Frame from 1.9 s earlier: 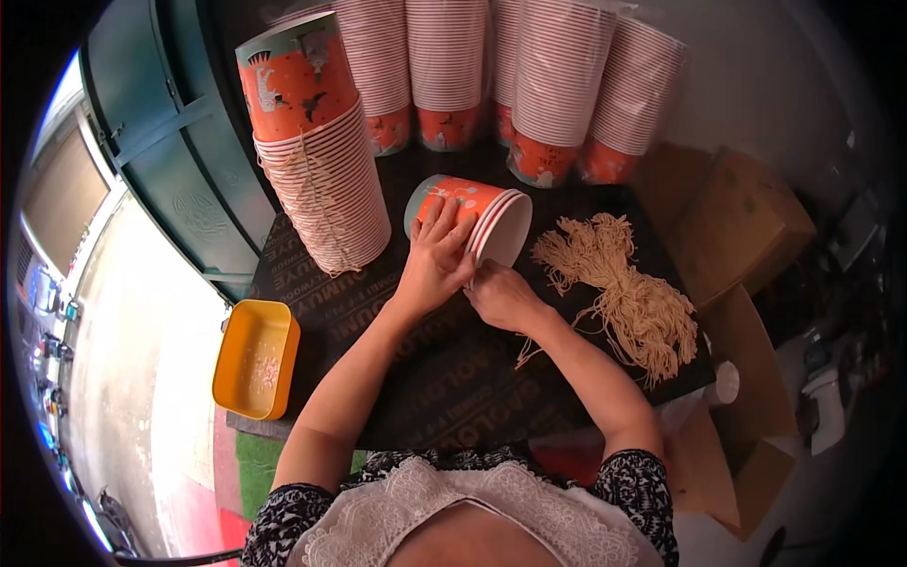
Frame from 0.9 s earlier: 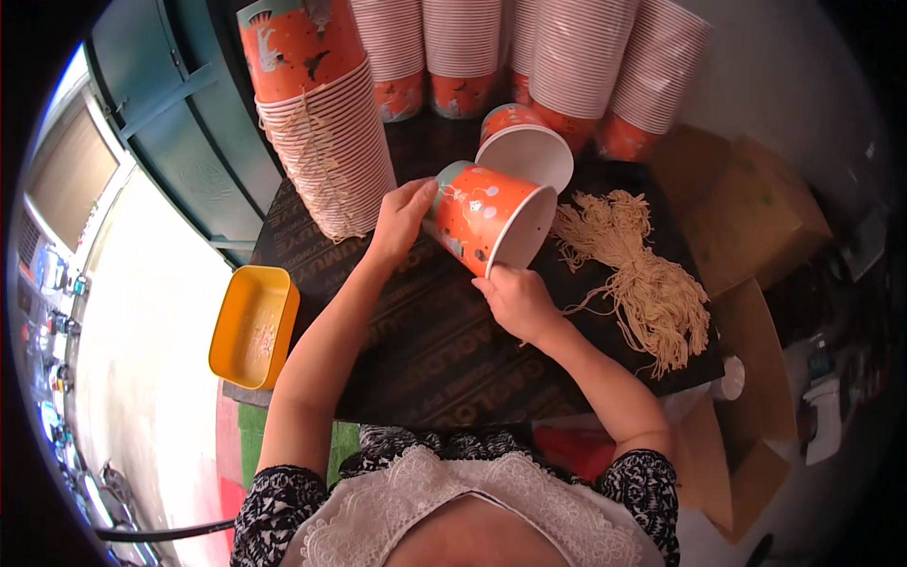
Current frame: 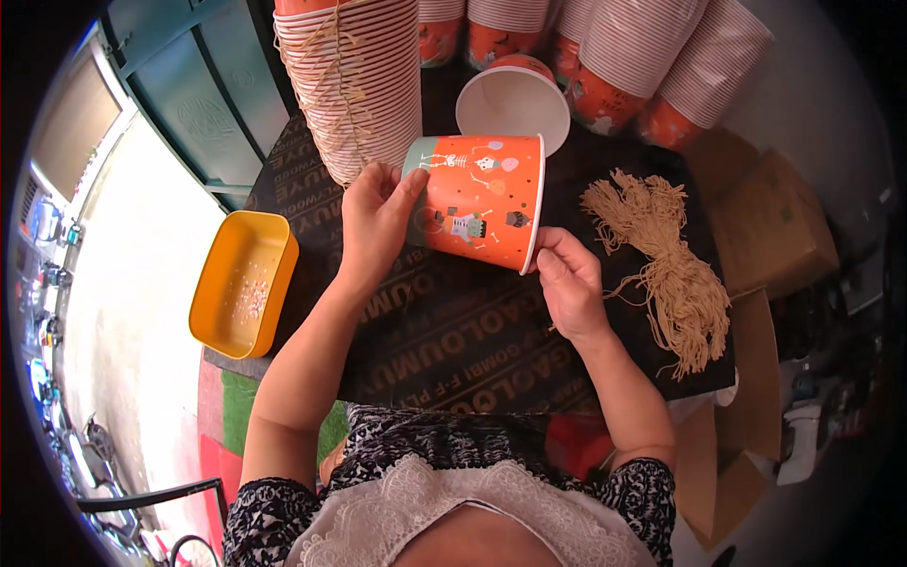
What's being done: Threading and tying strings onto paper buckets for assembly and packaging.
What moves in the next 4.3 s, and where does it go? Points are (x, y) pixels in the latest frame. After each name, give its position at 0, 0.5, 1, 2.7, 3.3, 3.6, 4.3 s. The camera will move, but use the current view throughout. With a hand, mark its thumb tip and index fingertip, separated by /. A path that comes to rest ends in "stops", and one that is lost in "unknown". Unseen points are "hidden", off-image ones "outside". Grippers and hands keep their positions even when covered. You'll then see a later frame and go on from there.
orange paper bucket: (476, 201) (475, 194) (469, 195) (453, 208) stops
single beige string: hidden hidden hidden (564, 311) (559, 315) (565, 312) (516, 328)
bundle of beige strings: (669, 261) (669, 261) (669, 261) (669, 261) (669, 261) (669, 261) (655, 289)
left hand: (421, 172)/(406, 193) (420, 187)/(402, 189) (468, 255)/(486, 147) (529, 325)/(527, 299) (547, 321)/(541, 316) (522, 326)/(523, 313) (523, 338)/(512, 333)
right hand: (542, 250)/(525, 242) (518, 267)/(523, 261) (521, 262)/(525, 255) (580, 309)/(585, 309) (571, 317)/(578, 316) (582, 306)/(587, 308) (521, 335)/(526, 334)

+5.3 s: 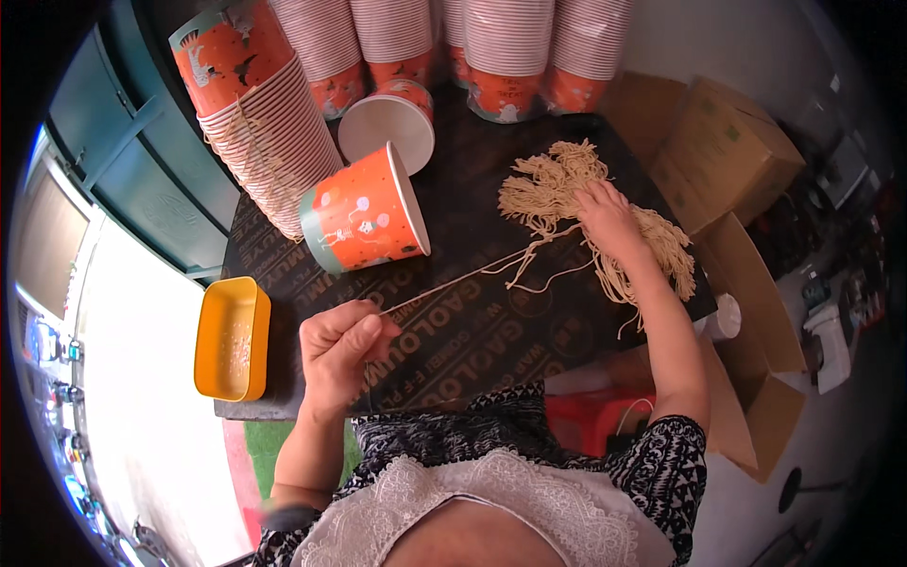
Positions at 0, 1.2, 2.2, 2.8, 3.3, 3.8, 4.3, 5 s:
orange paper bucket: (366, 211) (366, 211) (378, 212) (385, 209) (382, 196) (382, 199) (380, 204) (378, 206)
single beige string: (446, 283) (485, 256) (494, 280) (494, 273) (445, 247) (445, 251) (448, 254) (442, 265)
bundle of beige strings: (598, 224) (632, 214) stops
left hand: (375, 319)/(392, 326) (355, 220)/(358, 217) (375, 251)/(368, 204) (386, 254)/(377, 194) (396, 242)/(379, 184) (386, 241)/(365, 200) (386, 241)/(375, 212) (406, 249)/(408, 231)
right hand: (583, 214)/(580, 192) (442, 207)/(443, 213) (449, 238)/(444, 237) (454, 226)/(451, 229) (456, 250)/(463, 255) (453, 257)/(464, 266) (456, 260)/(463, 266) (450, 268)/(461, 268)

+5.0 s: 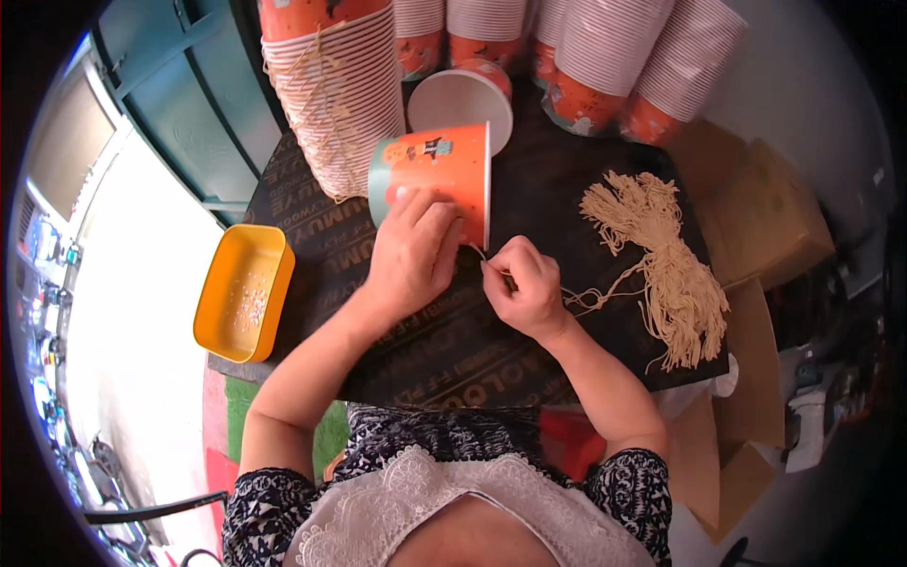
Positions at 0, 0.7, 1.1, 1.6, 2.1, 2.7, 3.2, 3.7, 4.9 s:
orange paper bucket: (437, 179) (449, 214) (431, 227) (433, 225) (440, 229) (439, 230) (437, 228) (439, 223) (448, 209)
single beige string: (485, 258) (536, 249) (486, 297) (481, 319) (501, 278) (495, 275) (482, 258) (487, 265) (496, 281)
left hand: (454, 233)/(462, 215) (437, 235)/(429, 228) (438, 296)/(435, 280) (469, 304)/(468, 299) (416, 275)/(419, 259) (417, 274)/(420, 260) (451, 248)/(472, 224) (460, 262)/(457, 256) (464, 273)/(478, 261)
right hand: (491, 263)/(505, 269) (547, 258)/(551, 271) (497, 303)/(502, 315) (489, 322)/(502, 335) (506, 285)/(517, 297) (499, 280)/(507, 294) (489, 266)/(499, 270) (503, 272)/(508, 256) (498, 289)/(505, 289)

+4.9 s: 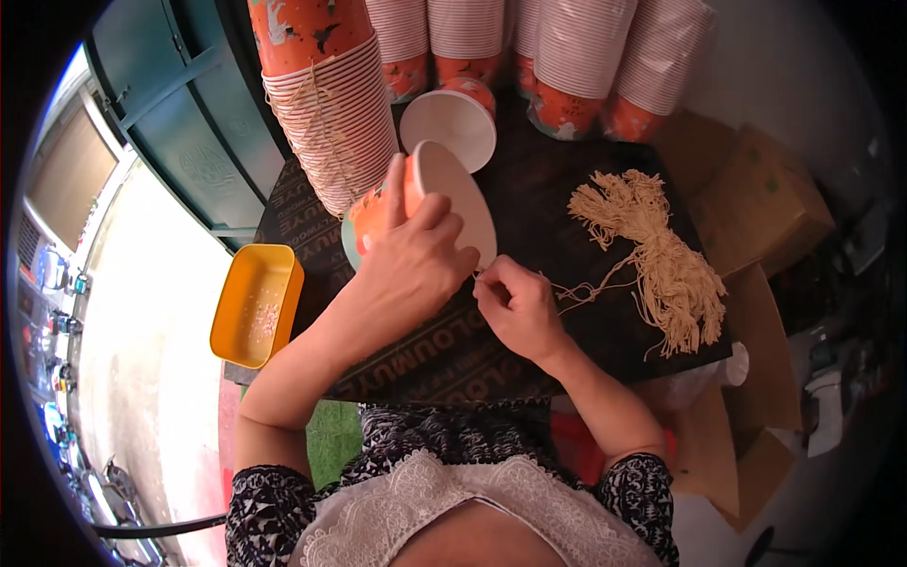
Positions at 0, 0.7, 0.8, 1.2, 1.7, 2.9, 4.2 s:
orange paper bucket: (428, 213) (456, 187) (468, 197) (449, 231) (455, 244) (459, 244) (448, 250)
single beige string: (478, 276) (485, 250) (489, 250) (507, 245) (508, 209) (518, 195) (499, 178)
left hand: (446, 270)/(459, 259) (471, 245)/(476, 226) (470, 245)/(482, 224) (481, 277)/(490, 226) (489, 225)/(488, 206) (510, 195)/(503, 198) (492, 177)/(492, 177)
right hand: (481, 285)/(488, 285) (493, 249)/(496, 257) (499, 248)/(500, 257) (519, 239)/(521, 246) (507, 190)/(511, 204) (516, 176)/(518, 190) (504, 168)/(506, 188)

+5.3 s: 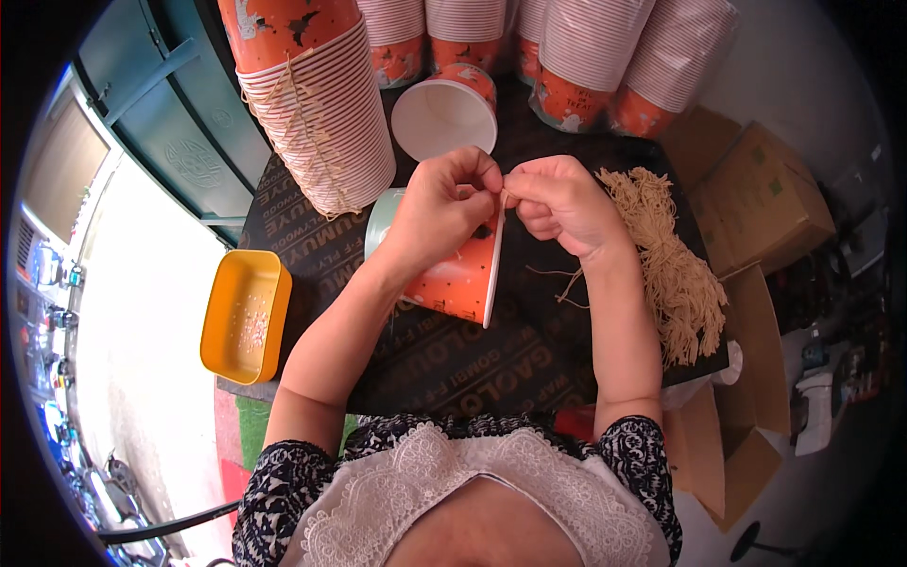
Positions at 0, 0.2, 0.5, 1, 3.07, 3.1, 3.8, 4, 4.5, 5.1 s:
orange paper bucket: (442, 264) (442, 263) (442, 266) (442, 265) (442, 260) (442, 260) (446, 258) (449, 254) (451, 251) (454, 248)
left hand: (490, 195)/(495, 188) (488, 198)/(496, 196) (501, 199)/(488, 205) (502, 194)/(494, 195) (484, 202)/(482, 196) (484, 201)/(482, 195) (481, 197)/(480, 189) (484, 194)/(483, 187) (485, 186)/(483, 180) (496, 195)/(498, 177)
right hand: (510, 181)/(515, 204) (512, 176)/(518, 199) (513, 172)/(516, 194) (516, 170)/(511, 183) (502, 191)/(506, 190) (502, 190)/(506, 188) (506, 194)/(502, 193) (505, 192)/(500, 192) (502, 189)/(504, 200) (509, 177)/(508, 189)

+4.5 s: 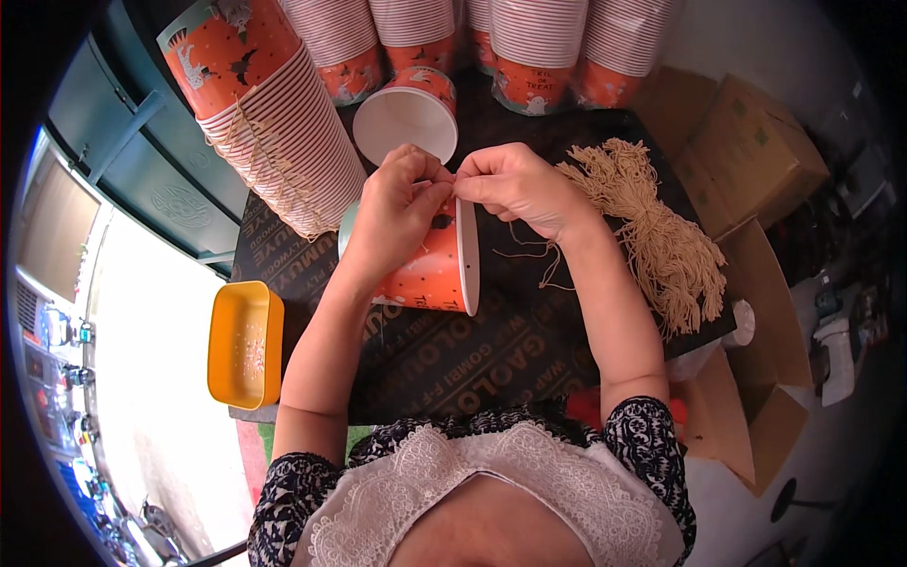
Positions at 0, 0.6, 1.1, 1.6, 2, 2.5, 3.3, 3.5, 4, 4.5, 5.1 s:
orange paper bucket: (421, 255) (423, 252) (430, 247) (438, 244) (440, 247) (450, 245) (452, 244) (447, 244) (440, 240) (429, 233) (419, 228)
single beige string: (455, 180) (462, 183) (467, 174) (476, 189) (470, 196) (491, 204) (471, 229) (465, 230) (458, 230) (447, 222) (438, 220)
left hand: (444, 187)/(442, 181) (457, 194)/(455, 176) (460, 186)/(455, 177) (459, 186)/(460, 182) (466, 191)/(466, 189) (468, 191)/(468, 187) (434, 176)/(437, 179) (430, 179)/(432, 182) (417, 174)/(419, 180) (410, 162)/(408, 174) (398, 156)/(396, 168)
right hand: (460, 187)/(464, 197) (466, 174)/(466, 186) (470, 174)/(468, 185) (483, 190)/(485, 198) (464, 201)/(462, 211) (518, 202)/(516, 196) (685, 471)/(692, 473) (659, 463)/(682, 466) (648, 462)/(676, 459) stops

